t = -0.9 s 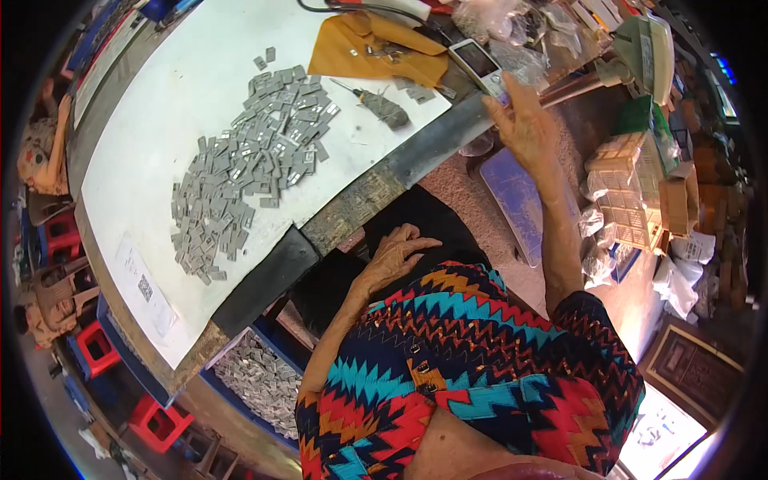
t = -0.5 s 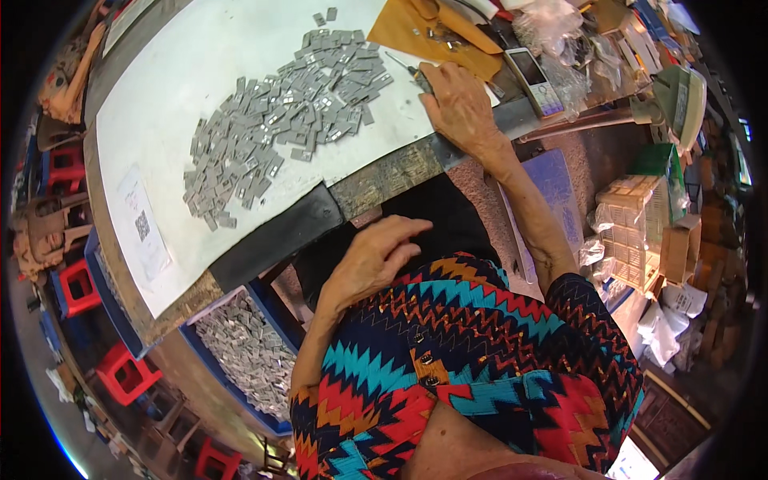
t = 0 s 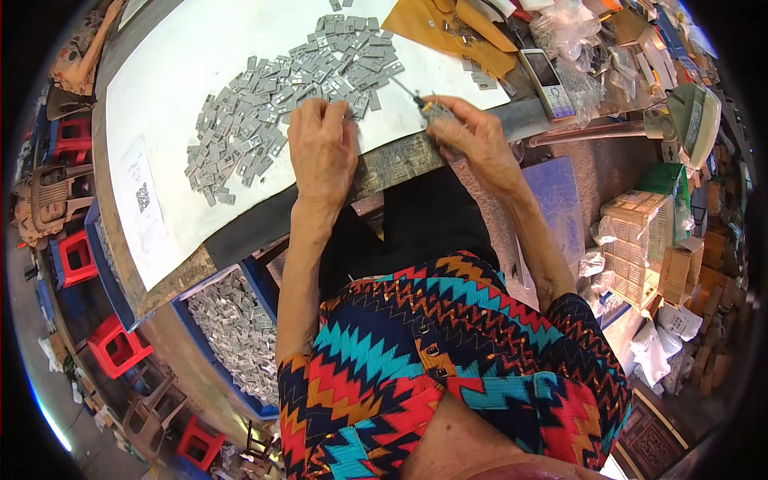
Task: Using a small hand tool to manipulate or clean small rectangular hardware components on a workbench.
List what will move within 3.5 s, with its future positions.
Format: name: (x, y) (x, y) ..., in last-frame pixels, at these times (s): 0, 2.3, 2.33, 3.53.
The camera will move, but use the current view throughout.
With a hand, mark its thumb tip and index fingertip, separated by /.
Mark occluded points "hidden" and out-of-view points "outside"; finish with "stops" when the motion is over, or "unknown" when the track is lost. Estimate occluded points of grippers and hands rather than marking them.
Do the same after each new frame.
screwdriver with wrapped handle: (432, 113) (345, 142) (344, 142) (346, 151)
left hand: (345, 127)/(348, 107) (288, 164)/(287, 146) (292, 166)/(290, 149) (282, 161)/(286, 146)
right hand: (437, 121)/(427, 105) (331, 164)/(329, 148) (329, 165)/(326, 147) (335, 163)/(319, 133)

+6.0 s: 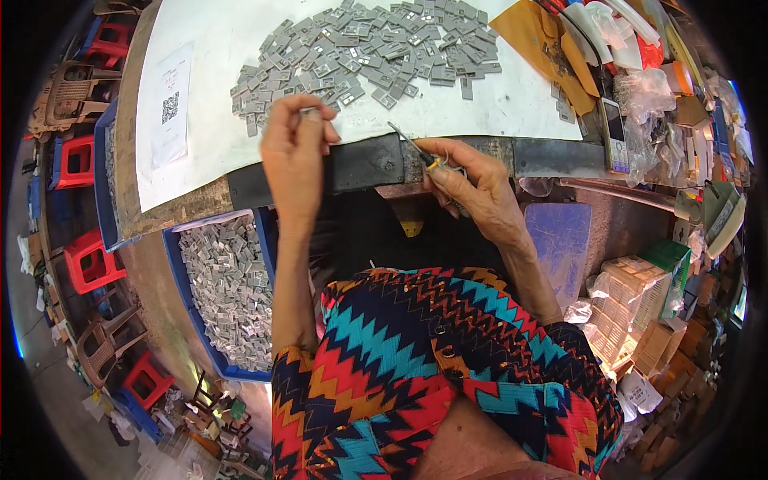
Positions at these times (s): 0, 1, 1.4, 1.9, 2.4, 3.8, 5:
screwdriver with wrapped handle: (432, 162) (429, 175) (429, 155) (421, 158) (418, 159) (417, 172) (426, 169)
small gray rectangular plate: hidden hidden (358, 114) (370, 121) (366, 123) (272, 147) hidden
left hand: (315, 112)/(323, 103) (328, 113)/(324, 105) (347, 110)/(359, 103) (373, 124)/(377, 112) (366, 130)/(367, 119) (266, 123)/(276, 118) (323, 88)/(318, 87)
right hand: (434, 173)/(419, 149) (428, 190)/(418, 165) (429, 171)/(418, 143) (419, 171)/(410, 141) (416, 174)/(408, 143) (412, 183)/(399, 160) (423, 181)/(407, 151)

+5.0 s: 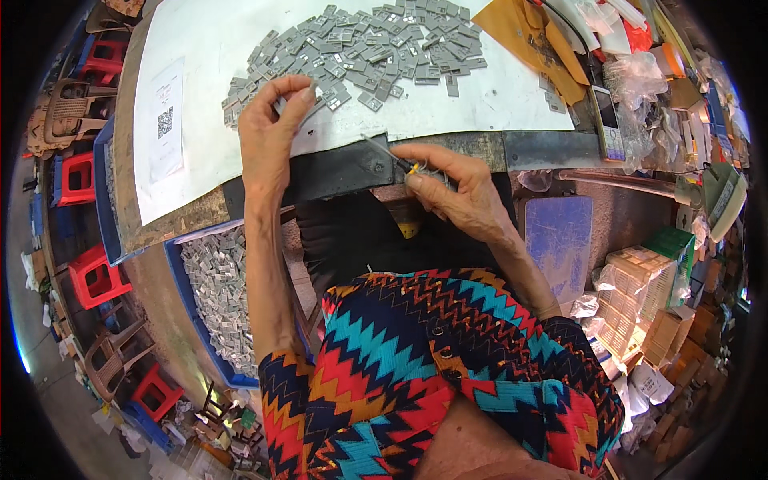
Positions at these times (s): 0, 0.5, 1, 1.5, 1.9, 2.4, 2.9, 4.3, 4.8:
screwdriver with wrapped handle: (414, 169) (390, 139) (391, 152) (394, 154) (394, 158) (393, 160) (392, 159) (399, 166) (391, 199)
small gray rectangular plate: (312, 86) (312, 106) (327, 124) (336, 127) (338, 128) (337, 131) (337, 131) (358, 132) hidden
left hand: (309, 95)/(304, 95) (311, 109)/(334, 99) (340, 129)/(356, 117) (348, 132)/(364, 121) (347, 134)/(362, 122) (347, 136)/(361, 122) (346, 138)/(360, 121) (360, 141)/(361, 123) (220, 266)/(215, 248)
right hand: (411, 181)/(394, 152) (385, 157)/(369, 126) (389, 167)/(374, 136) (392, 168)/(378, 139) (392, 170)/(382, 138) (394, 175)/(381, 142) (392, 174)/(380, 143) (405, 176)/(394, 157) (390, 216)/(377, 191)

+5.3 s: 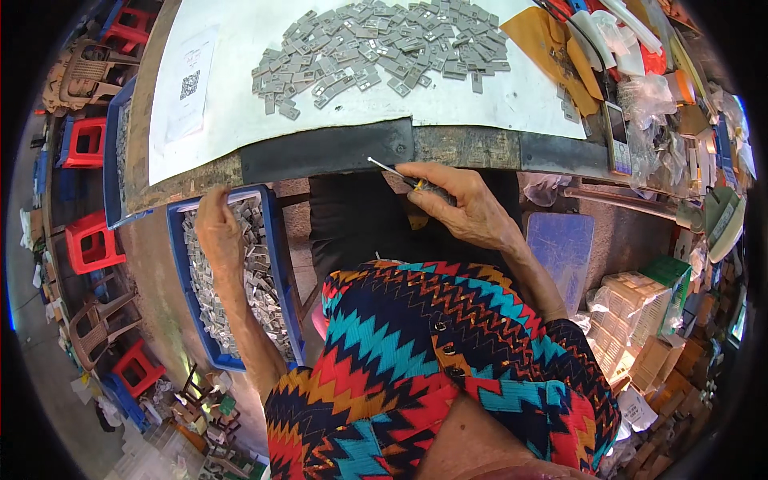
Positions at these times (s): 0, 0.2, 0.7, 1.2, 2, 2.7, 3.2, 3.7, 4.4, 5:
screwdriver with wrapped handle: (418, 185) (425, 190) (462, 230) (534, 319) (431, 182) (444, 157) (440, 156) (437, 156) (431, 158) (431, 160)
small gray rectangular plate: hidden hidden hidden hidden (356, 106) (379, 117) stops
left hand: (223, 201)/(223, 192) (208, 245)/(207, 237) (301, 108)/(303, 95) (338, 100)/(337, 90) (357, 111)/(354, 96) (375, 115)/(372, 114) (391, 119)/(395, 110) (394, 121)/(397, 113) (390, 123)/(390, 114) (387, 126)/(393, 117)
right hand: (416, 200)/(405, 173) (423, 205)/(409, 178) (417, 375)/(379, 371) (488, 293)/(492, 271) (431, 198)/(420, 169) (439, 169)/(430, 146) (436, 169)/(427, 140) (432, 168)/(422, 138) (426, 171)/(422, 140) (427, 173)/(418, 139)

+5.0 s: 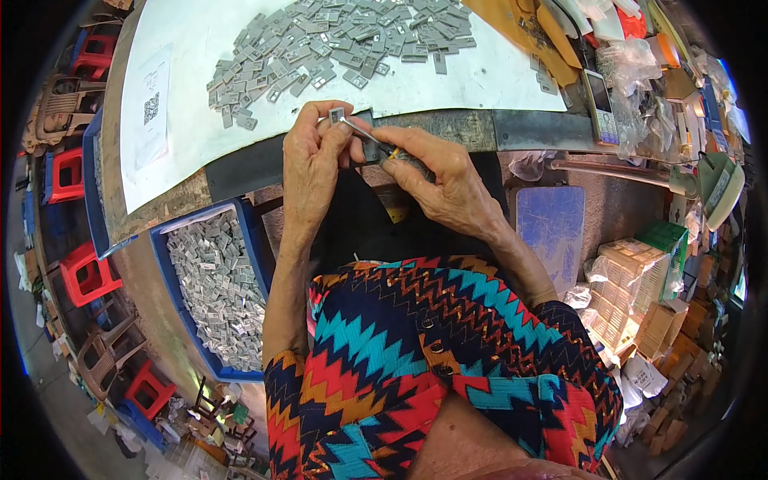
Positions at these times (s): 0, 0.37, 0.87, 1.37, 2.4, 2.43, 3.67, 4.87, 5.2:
screwdriver with wrapped handle: (394, 152) (391, 153) (392, 154) (394, 149) (418, 145) (420, 146) (425, 139) (407, 155) (405, 158)
small gray rectangular plate: (337, 118) (340, 119) (342, 119) (347, 116) (337, 79) (334, 75) (326, 106) (344, 127) (344, 129)
small gray rectangular plate: hidden hidden hidden hidden hidden hidden (349, 102) (359, 118) (354, 116)
left hand: (344, 122)/(350, 112) (347, 123)/(356, 112) (348, 125)/(356, 110) (344, 121)/(350, 102) (343, 84)/(350, 69) (343, 80)/(351, 69) (345, 98)/(360, 87) (364, 124)/(369, 109) (360, 125)/(362, 106)
right hand: (392, 167)/(377, 132) (391, 166)/(377, 131) (393, 167)/(380, 136) (390, 162)/(376, 130) (414, 152)/(395, 127) (417, 153)/(399, 129) (423, 150)/(409, 127) (407, 164)/(394, 138) (402, 170)/(393, 142)

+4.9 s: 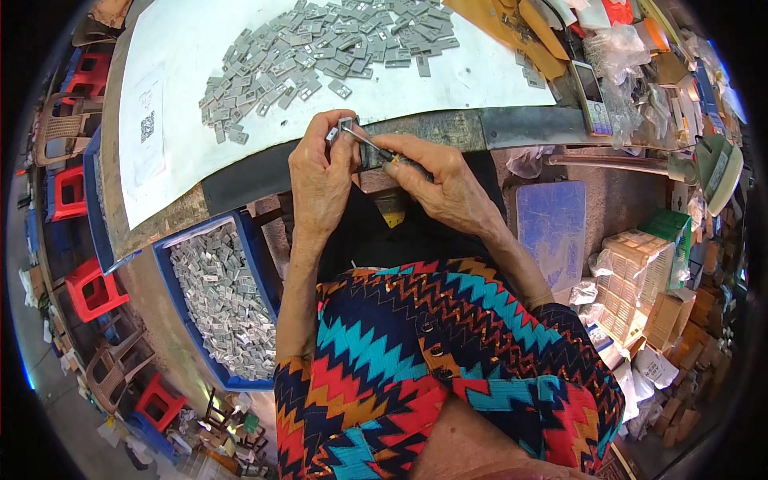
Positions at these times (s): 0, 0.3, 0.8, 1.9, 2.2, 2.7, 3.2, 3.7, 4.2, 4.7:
screwdriver with wrapped handle: (394, 160) (392, 162) (388, 165) (381, 185) (419, 204) (449, 204) (478, 205) (504, 205) (401, 155) (390, 164)
small gray rectangular plate: (341, 89) (341, 89) (341, 89) (341, 89) (341, 89) (339, 92) (338, 94) (334, 118) (333, 132) (338, 135)
left hand: (351, 132)/(354, 116) (347, 133)/(348, 114) (343, 133)/(343, 113) (203, 269)/(197, 254) (201, 269)/(192, 254) (328, 98)/(347, 84) (327, 100)/(333, 82) (314, 115)/(345, 99) (335, 135)/(347, 124) (338, 138)/(347, 135)
right hand: (394, 169)/(380, 143) (390, 175)/(380, 147) (389, 166)/(370, 149) (382, 183)/(358, 172) (419, 213)/(398, 200) (513, 219)/(512, 210) (498, 188)/(493, 182) (506, 211)/(488, 196) (407, 169)/(386, 137) (395, 175)/(372, 143)

